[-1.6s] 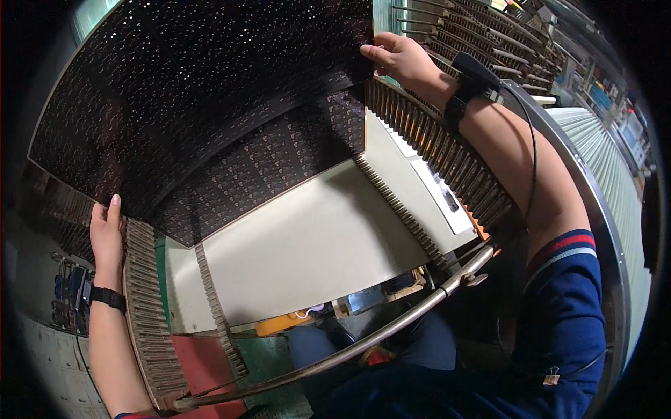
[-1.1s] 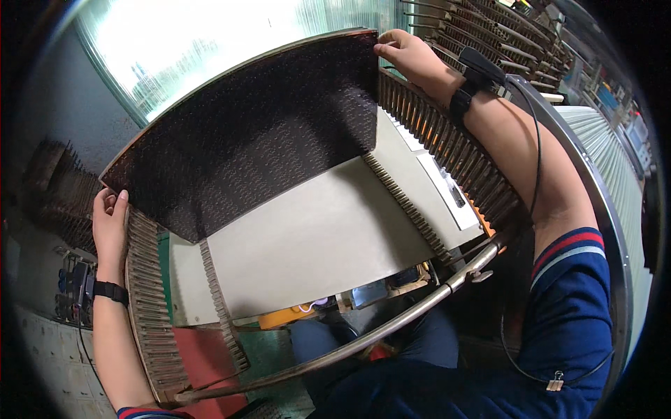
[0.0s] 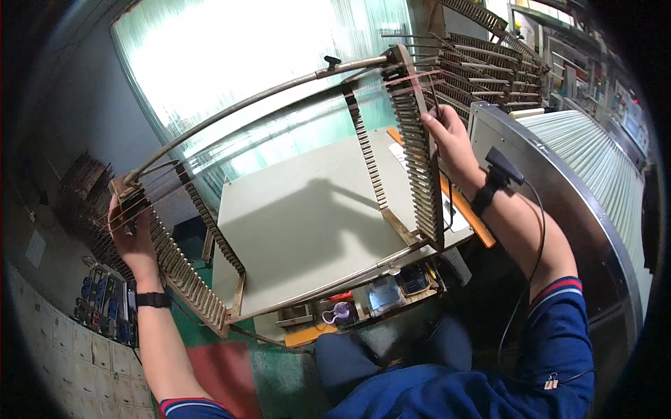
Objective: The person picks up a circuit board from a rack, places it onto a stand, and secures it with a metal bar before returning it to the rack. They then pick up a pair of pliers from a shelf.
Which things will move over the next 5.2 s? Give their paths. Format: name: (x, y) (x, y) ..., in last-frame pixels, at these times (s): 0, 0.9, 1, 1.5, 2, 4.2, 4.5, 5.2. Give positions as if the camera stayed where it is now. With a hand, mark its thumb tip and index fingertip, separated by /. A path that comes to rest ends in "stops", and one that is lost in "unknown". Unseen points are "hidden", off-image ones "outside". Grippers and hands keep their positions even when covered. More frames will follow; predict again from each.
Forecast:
slotted metal rack: (299, 194) (274, 215) (271, 216) (282, 210) (288, 207) (306, 215) (307, 203) (319, 235)
left hand: (139, 211)/(121, 197) (154, 228)/(117, 217) (153, 230)/(116, 218) (139, 231)/(113, 217) (144, 230)/(113, 217) (130, 234)/(107, 219) (155, 274)/(128, 267) (177, 255)/(163, 246)
right hand: (421, 116)/(426, 121) (364, 65)/(361, 59) (350, 68)/(360, 63) (346, 66)/(352, 58) (343, 69)/(372, 65) (427, 83)/(419, 95) (450, 104)/(431, 114) (427, 150)/(429, 159)

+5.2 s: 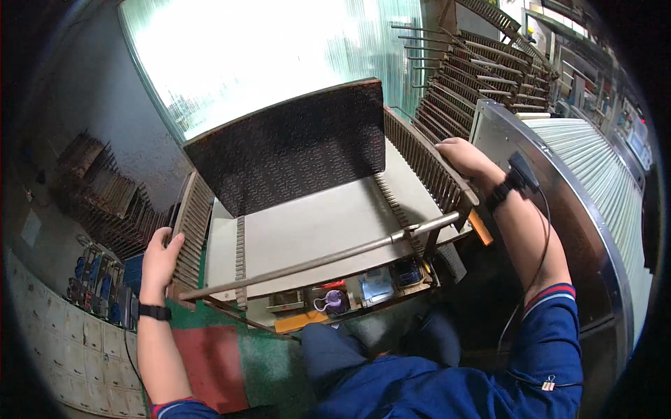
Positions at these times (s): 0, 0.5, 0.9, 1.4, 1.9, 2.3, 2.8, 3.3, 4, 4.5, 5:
slotted metal rack: (320, 220) (338, 205) (338, 205) (338, 205) (338, 205) (338, 205) (338, 205) (302, 215) (257, 237) (271, 241) (269, 243)
black circuit board: (288, 145) (288, 145) (310, 134) (312, 131) (315, 138) (317, 136) (330, 145) (330, 145) (330, 145) (331, 144) (320, 140)
left hand: (175, 234)/(160, 224) (230, 156)/(225, 118) (283, 119)/(274, 93) (286, 119)/(276, 91) (275, 131)/(279, 93) (274, 130)/(280, 90) (385, 270)/(384, 226) (267, 274)/(252, 276) (198, 264)/(196, 262) stops
right hand: (436, 144)/(436, 153) (508, 110)/(508, 97) (536, 154)/(538, 138) (536, 154)/(538, 137) (536, 152)/(539, 136) (537, 152)/(538, 135) (534, 149)/(537, 139) (510, 163)/(509, 152) (342, 129)/(341, 133) (334, 134)/(333, 145) (337, 143)/(338, 143)

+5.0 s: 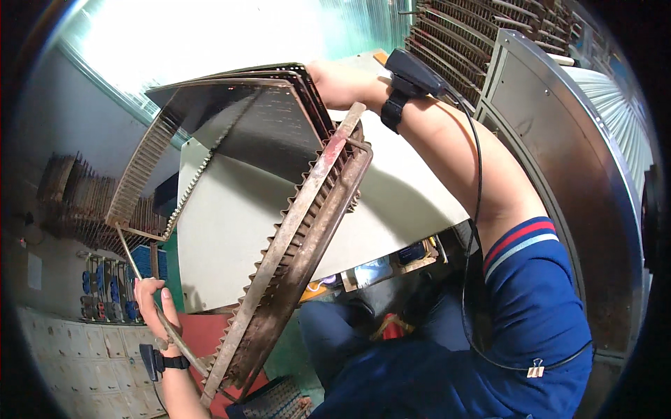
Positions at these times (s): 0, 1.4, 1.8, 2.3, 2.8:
slotted metal rack: (241, 230) (336, 158) (331, 139) (272, 184) (278, 176)
black circuit board: (241, 115) (259, 128) stops
left hand: (162, 291)/(159, 286) (308, 273)/(301, 233) (334, 206)/(325, 190) (357, 216)/(341, 189) (318, 227)/(311, 199)

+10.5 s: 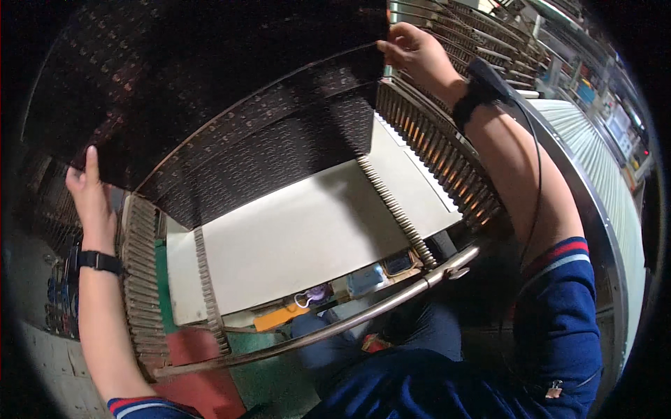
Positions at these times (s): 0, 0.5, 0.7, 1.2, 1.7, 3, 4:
black copper-patterned circuit board: (199, 63) (211, 69) (204, 77) (218, 83) (212, 79) (271, 161) (258, 145)
black circuit board: (262, 110) (265, 113) (255, 122) (244, 133) hidden (215, 85) (229, 43)
left hand: (91, 145)/(79, 160) (95, 140)/(81, 154) (99, 140)/(79, 148) (111, 136)/(79, 150) (106, 146)/(83, 146) (97, 143)/(67, 164) (94, 146)/(72, 154)
right hand: (379, 45)/(384, 42) (380, 52)/(387, 52) (379, 59)/(385, 60) (385, 64)/(391, 65) (381, 74)/(383, 64) (390, 62)/(396, 71) (403, 18)/(410, 2)

